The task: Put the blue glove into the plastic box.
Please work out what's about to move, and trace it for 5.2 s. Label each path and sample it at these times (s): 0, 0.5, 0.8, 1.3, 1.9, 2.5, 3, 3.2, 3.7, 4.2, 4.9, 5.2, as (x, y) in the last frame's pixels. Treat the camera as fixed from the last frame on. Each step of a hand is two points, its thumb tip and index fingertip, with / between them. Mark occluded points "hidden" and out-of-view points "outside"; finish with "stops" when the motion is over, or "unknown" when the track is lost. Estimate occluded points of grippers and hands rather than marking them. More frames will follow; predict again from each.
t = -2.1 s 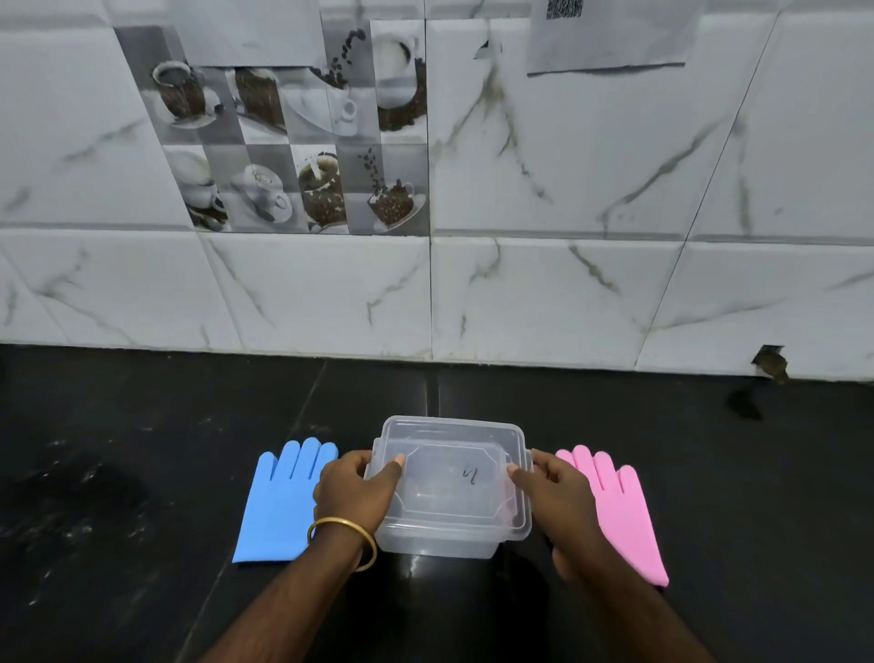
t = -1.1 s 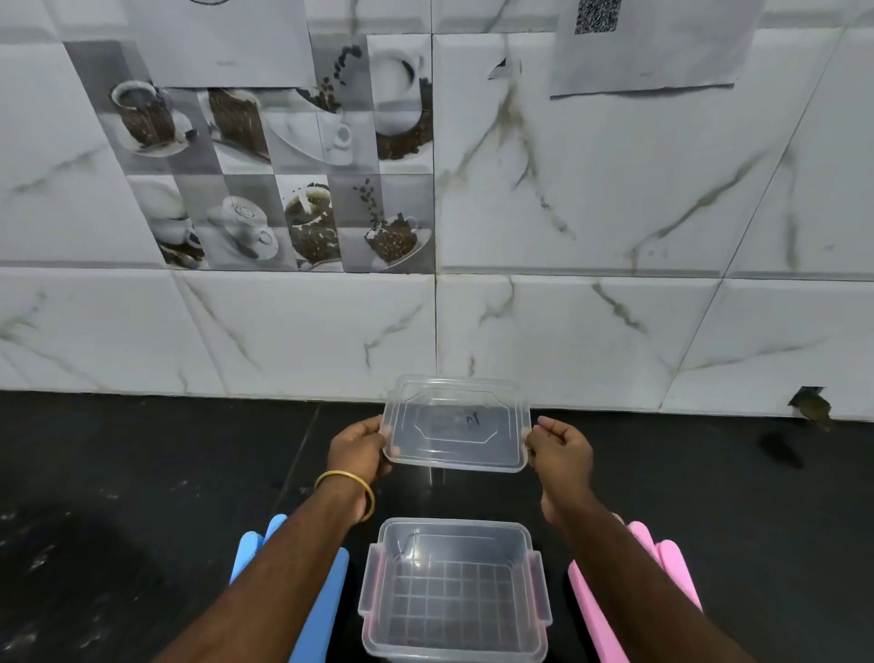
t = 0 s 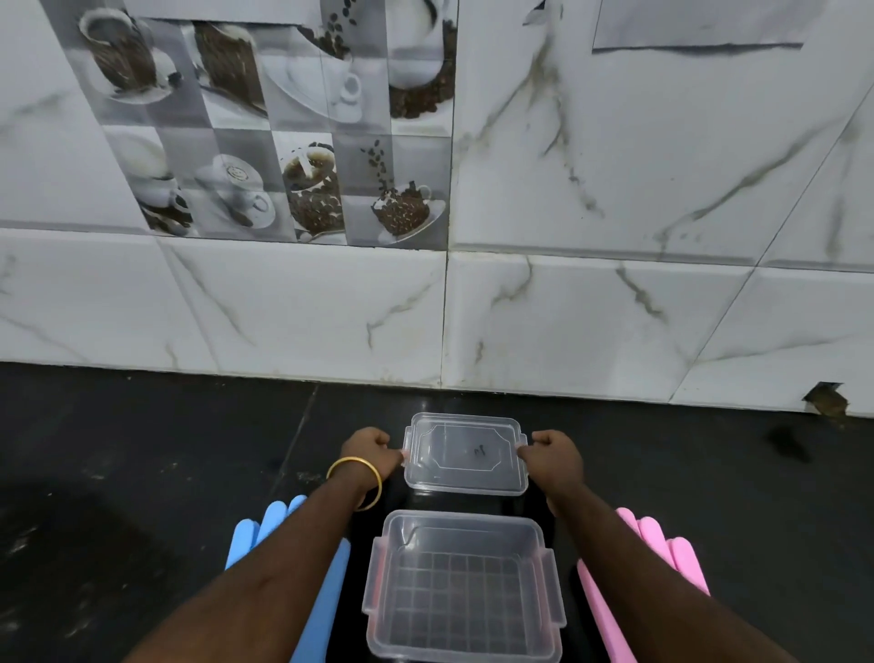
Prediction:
blue rubber glove: (287, 574) (287, 574) (287, 574) (279, 589) (281, 435) (443, 494) (457, 554) (457, 563) (458, 575) (456, 570) (447, 574) (449, 576)
left hand: (407, 454)/(389, 443) (286, 500)/(268, 491) (247, 606)/(192, 579) (245, 614)/(230, 598) (146, 448)/(262, 428) (342, 469)/(415, 455) (421, 577)/(430, 554) (422, 596)/(425, 560) (424, 618)/(426, 580) (428, 611)/(428, 583) (397, 595)/(401, 553) (407, 599)/(412, 563)
right hand: (516, 450)/(530, 439) (352, 440)/(362, 431) (242, 586)/(281, 568) (263, 631)/(295, 606) (289, 463)/(297, 449) (483, 512)/(482, 497) (508, 559)/(500, 536) (503, 560)/(514, 531) (508, 566)/(525, 530) (511, 569)/(521, 535) (514, 584)/(491, 554) (510, 603)/(489, 588)

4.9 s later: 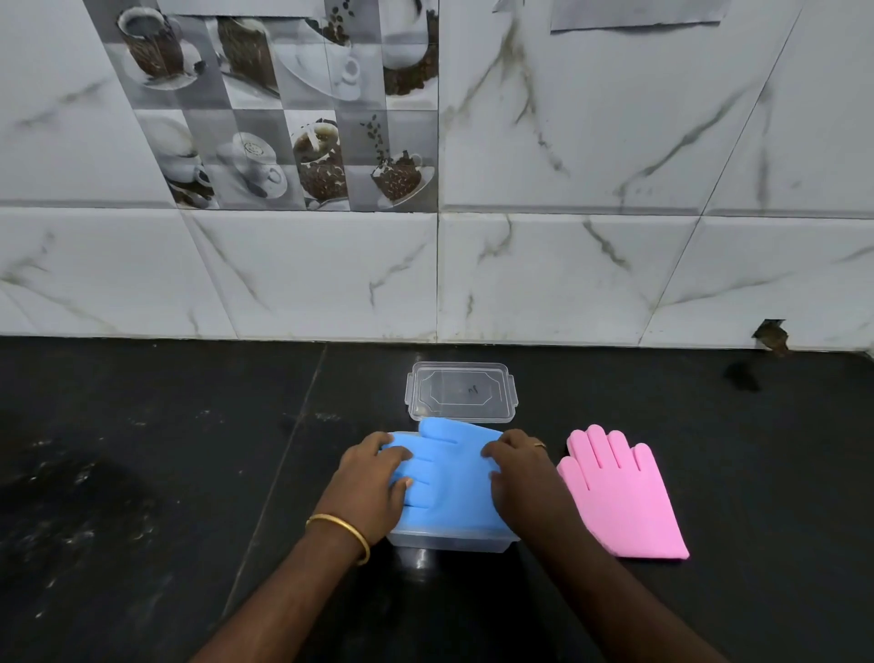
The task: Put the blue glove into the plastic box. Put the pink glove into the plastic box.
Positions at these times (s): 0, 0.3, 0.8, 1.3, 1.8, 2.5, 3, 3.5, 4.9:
pink rubber glove: (623, 495) (623, 495) (623, 495) (623, 495) (623, 495) (623, 495) (623, 495) (626, 498) (592, 380)
left hand: (409, 478)/(410, 451) (417, 486)/(419, 463) (413, 500)/(416, 483) (429, 494)/(442, 472) (426, 484)/(433, 479) (430, 506)/(446, 478) (572, 473)/(558, 448) (612, 510)/(574, 497) (596, 393)/(577, 380)
right hand: (501, 468)/(483, 451) (500, 484)/(483, 478) (494, 487)/(479, 487) (485, 485)/(463, 474) (497, 483)/(490, 488) (497, 500)/(484, 498) (599, 430)/(581, 419) (643, 501)/(664, 498) (605, 377)/(593, 373)

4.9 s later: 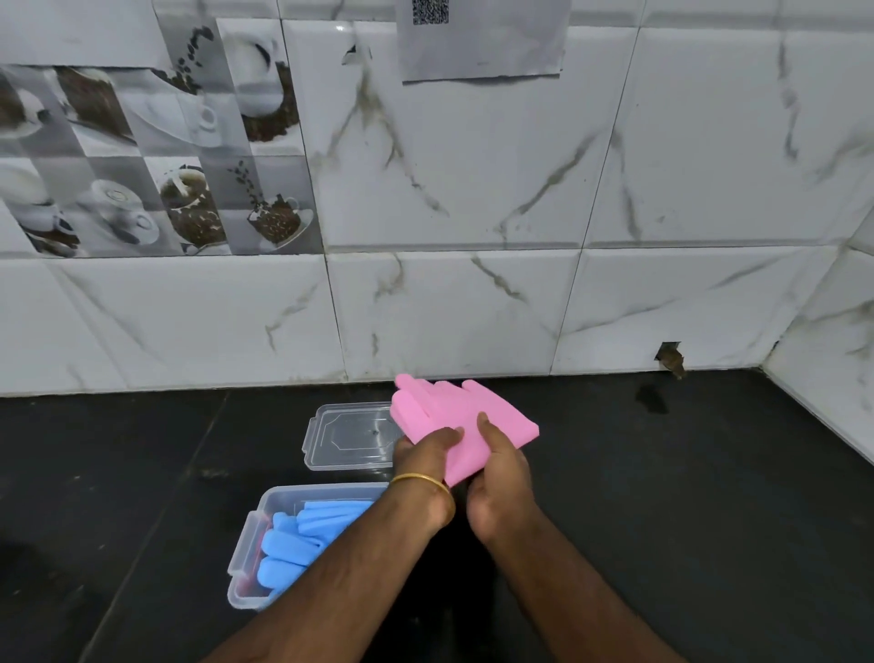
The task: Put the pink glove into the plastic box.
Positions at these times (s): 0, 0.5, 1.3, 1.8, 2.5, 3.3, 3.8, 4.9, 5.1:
pink rubber glove: (457, 424) (318, 424) (299, 526) (309, 536) (297, 545) (325, 550) (332, 547) (325, 539) (325, 539)
left hand: (465, 436)/(451, 422) (367, 450)/(389, 442) (203, 485)/(290, 483) (248, 495)/(286, 494) (244, 546)/(239, 536) (301, 569)/(320, 543) (303, 548)/(312, 543) (320, 502)/(330, 482) (320, 409)/(319, 415)
right hand: (470, 419)/(467, 414) (339, 408)/(332, 410) (351, 505)/(366, 484) (362, 518)/(369, 493) (355, 532)/(352, 487) (353, 555)/(337, 539) (379, 533)/(370, 536) (355, 485)/(344, 481) (383, 422)/(389, 413)

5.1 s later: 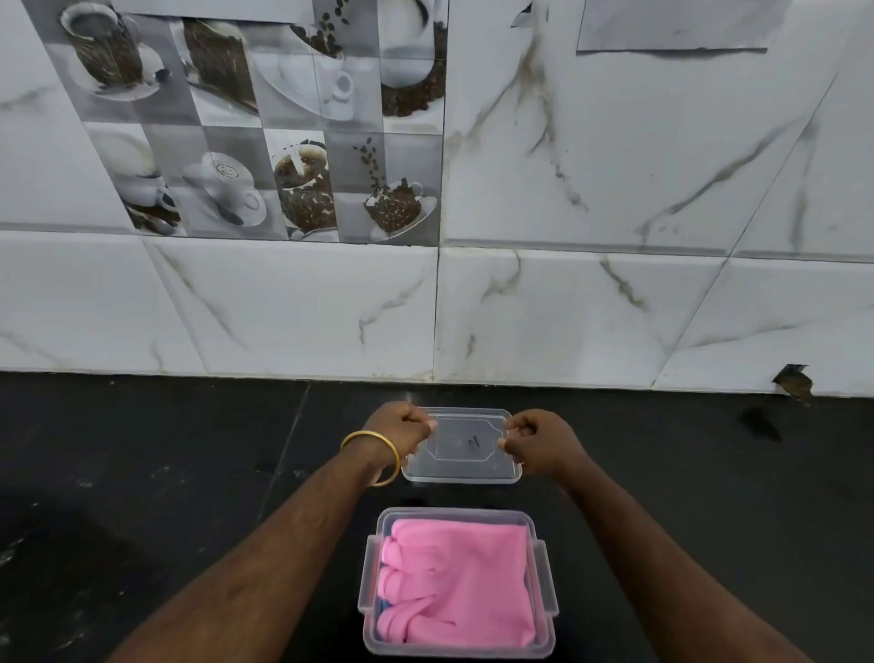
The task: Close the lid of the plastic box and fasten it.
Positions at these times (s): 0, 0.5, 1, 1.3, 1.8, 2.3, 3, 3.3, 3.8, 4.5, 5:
transparent plastic lid: (462, 446) (461, 454) (464, 388) (462, 442) (462, 588) (457, 595) (459, 591) (465, 565) (462, 544) (457, 536) (458, 537)
left hand: (433, 429)/(432, 436) (412, 434)/(400, 449) (355, 362)/(390, 385) (376, 438)/(379, 436) (369, 601)/(372, 592) (371, 624)/(370, 616) (441, 615)/(401, 529) (468, 610)/(409, 505) (412, 538)/(400, 569) (402, 532)/(374, 513) (387, 527)/(369, 498)
right hand: (502, 449)/(506, 438) (501, 448)/(522, 451) (557, 379)/(543, 397) (545, 441)/(554, 443) (551, 600)/(568, 588) (540, 611)/(555, 592) (539, 576)/(529, 580) (536, 542)/(526, 569) (533, 525)/(523, 551) (528, 518)/(530, 499) (529, 517)/(522, 514)

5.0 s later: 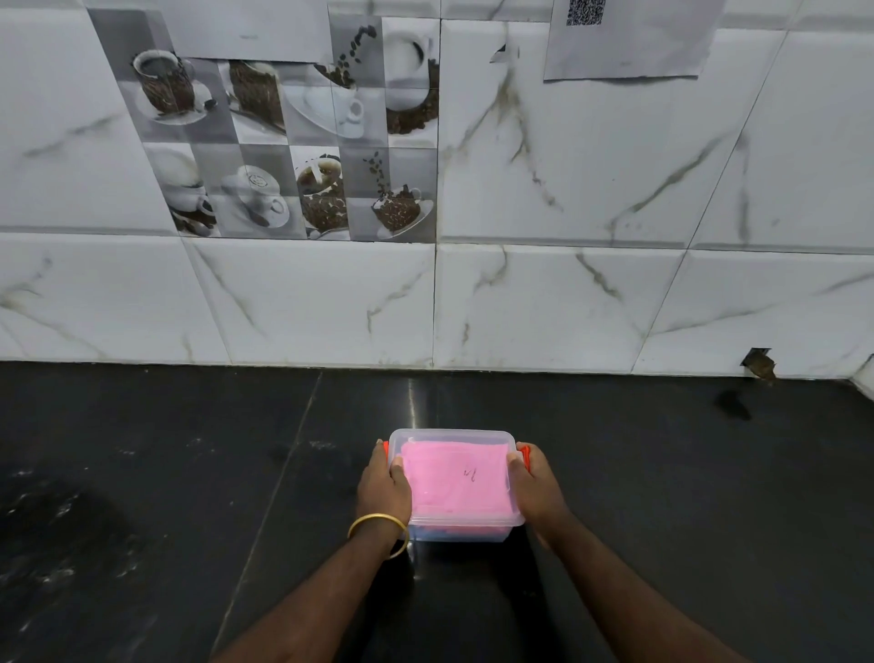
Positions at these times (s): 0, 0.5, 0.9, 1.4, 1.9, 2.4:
transparent plastic lid: (453, 476) (455, 477) (454, 476) (454, 415) (453, 370) (450, 368)
transparent plastic box with red latches: (453, 491) (453, 491) (453, 489) (454, 425) (453, 374) (451, 372)
left hand: (395, 461)/(380, 443) (424, 465)/(403, 426) (388, 493)/(375, 488) (400, 428)/(404, 432) (407, 376)/(409, 379) (407, 372)/(408, 376)
right hand: (511, 454)/(505, 454) (492, 459)/(517, 426) (523, 486)/(538, 485) (512, 426)/(503, 426) (501, 376)/(492, 381) (499, 370)/(497, 379)

